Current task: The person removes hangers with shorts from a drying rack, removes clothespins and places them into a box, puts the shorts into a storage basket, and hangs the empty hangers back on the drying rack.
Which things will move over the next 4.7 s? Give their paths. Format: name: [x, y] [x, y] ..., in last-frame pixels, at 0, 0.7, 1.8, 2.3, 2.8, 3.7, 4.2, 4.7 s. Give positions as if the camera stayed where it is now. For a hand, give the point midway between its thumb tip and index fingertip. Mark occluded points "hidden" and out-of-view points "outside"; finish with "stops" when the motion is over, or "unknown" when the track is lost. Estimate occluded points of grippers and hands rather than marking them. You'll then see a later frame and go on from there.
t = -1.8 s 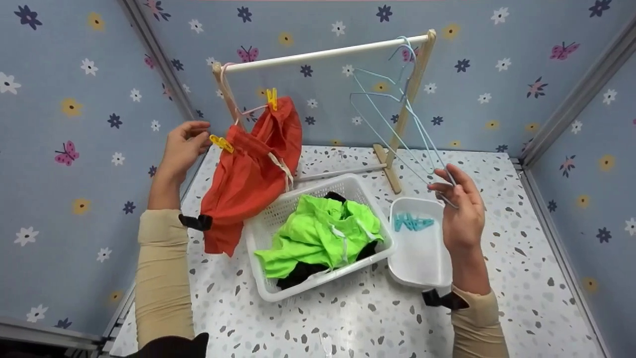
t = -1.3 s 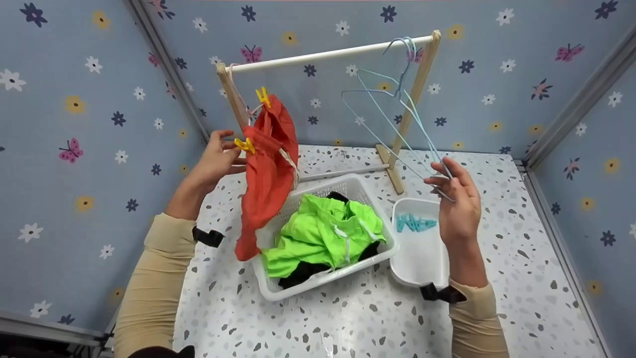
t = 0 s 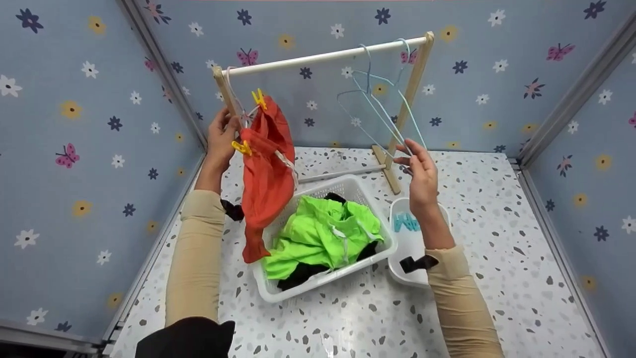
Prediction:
red-orange shorts: [267, 173] [267, 173] [269, 174] [271, 172] [283, 174] [312, 170] [331, 185] [327, 192]
pink wire hanger: [243, 119] [243, 119] [243, 119] [249, 115] [262, 109] [291, 99] [316, 111] [316, 124]
yellow clothespin: [241, 148] [241, 148] [241, 148] [266, 142] [282, 129] [318, 117] [353, 133] [362, 140]
yellow clothespin: [259, 98] [259, 98] [259, 98] [241, 92] [242, 100] [255, 91] [264, 106] [249, 124]
right hand: [402, 144] [389, 161] [253, 201] [279, 180] [293, 163] [332, 158] [371, 176] [384, 181]

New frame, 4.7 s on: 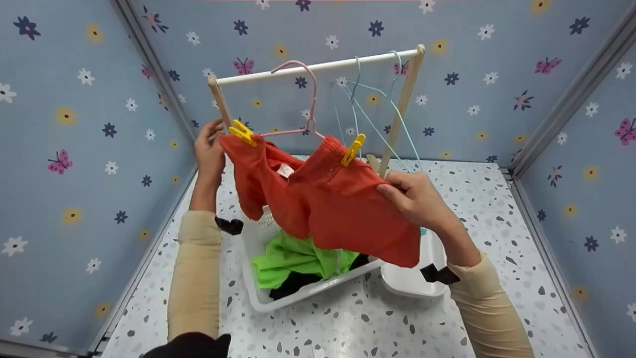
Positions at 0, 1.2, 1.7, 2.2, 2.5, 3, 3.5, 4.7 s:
red-orange shorts: [320, 200] [285, 223] [292, 236] [296, 245] stops
pink wire hanger: [309, 133] [295, 163] [314, 182] [322, 199] stops
yellow clothespin: [354, 149] [337, 169] [345, 185] [348, 200] [351, 205] [361, 207] [381, 208] [402, 216]
yellow clothespin: [242, 132] [205, 180] [231, 203] [246, 214] [252, 218] [249, 220] stops
left hand: [214, 121] [192, 185] [213, 210] [226, 220] [232, 224] [231, 227] stops
right hand: [375, 190] [355, 192] [346, 179] [345, 190] [349, 195] [364, 195] [382, 197] [394, 205]

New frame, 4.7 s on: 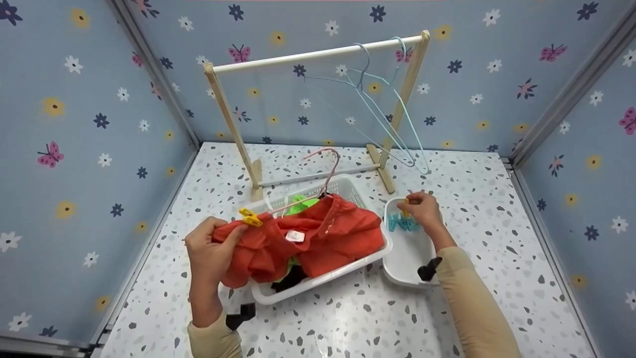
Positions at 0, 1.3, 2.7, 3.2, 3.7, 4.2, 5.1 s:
pink wire hanger: [323, 196] [304, 176] [349, 182] [354, 185] [354, 189] [354, 187] [342, 191]
yellow clothespin: [250, 218] [236, 206] [311, 209] [318, 213] [322, 213] [335, 203] [393, 205]
left hand: [233, 225] [212, 213] [284, 219] [290, 222] [293, 224] [292, 222] [276, 222]
right hand: [395, 197] [402, 193] [305, 208] [303, 210] [312, 207] [335, 191] [383, 201]

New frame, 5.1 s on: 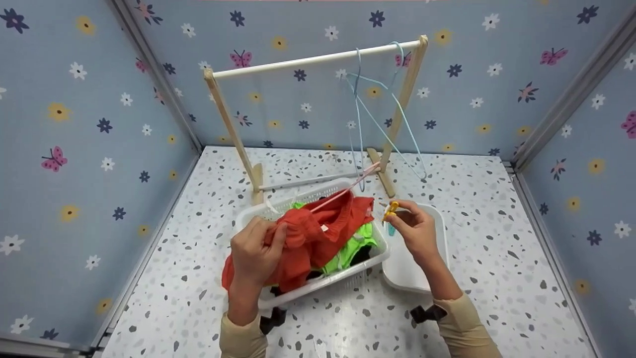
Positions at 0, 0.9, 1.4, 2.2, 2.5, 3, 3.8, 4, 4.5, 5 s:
pink wire hanger: [340, 195] [335, 195] [334, 195] [332, 195] [330, 194] [326, 198] [322, 201] [320, 201] [299, 203] [287, 206]
yellow clothespin: [392, 209] [411, 203] [410, 207] [408, 216] [411, 217] [418, 218] stops
left hand: [274, 225] [257, 232] [254, 233] [254, 233] [259, 234] [261, 228] [262, 227] [264, 224] [271, 217] [257, 217]
right hand: [382, 205] [401, 197] [400, 202] [399, 199] [378, 205] [343, 198] [325, 196] [323, 196] [313, 194] [338, 192]

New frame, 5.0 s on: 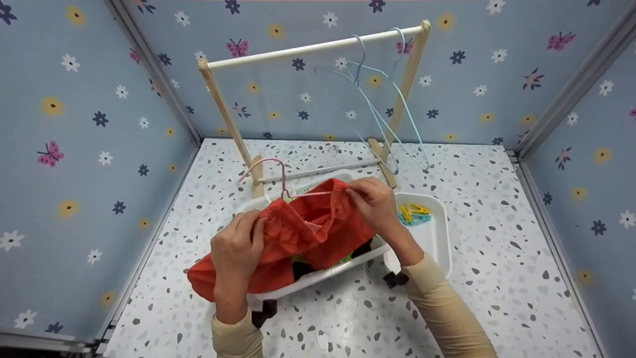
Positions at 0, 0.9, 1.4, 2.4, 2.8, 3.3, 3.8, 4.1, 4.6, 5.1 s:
red-orange shorts: [296, 236] [294, 231] [293, 235] [297, 236] [306, 229] [322, 223] stops
pink wire hanger: [286, 199] [269, 196] [262, 192] [290, 190] [322, 182] [360, 178] [367, 180] [366, 186] [371, 191] [381, 193]
left hand: [256, 211] [241, 210] [237, 208] [261, 198] [290, 186] [326, 174] [323, 170] [307, 175] [289, 182] [284, 190]
right hand: [338, 184] [369, 184] [360, 196] [377, 189] [392, 175] [428, 182] [440, 187] [436, 193] [438, 201] [448, 204]

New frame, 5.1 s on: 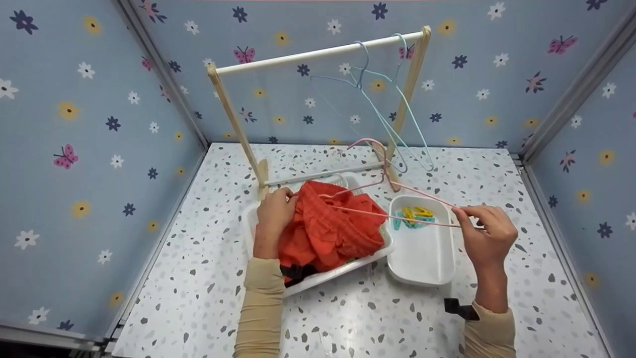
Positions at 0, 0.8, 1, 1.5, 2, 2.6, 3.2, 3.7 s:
pink wire hanger: [385, 194] [390, 176] [388, 178] [380, 174] [363, 160] [347, 124] [338, 110] [329, 116]
left hand: [289, 192] [316, 206] [319, 208] [308, 201] [241, 139] [226, 100] [230, 102] [229, 104]
right hand: [451, 204] [450, 206] [448, 207] [436, 209] [415, 208] [391, 175] [373, 153] [359, 155]

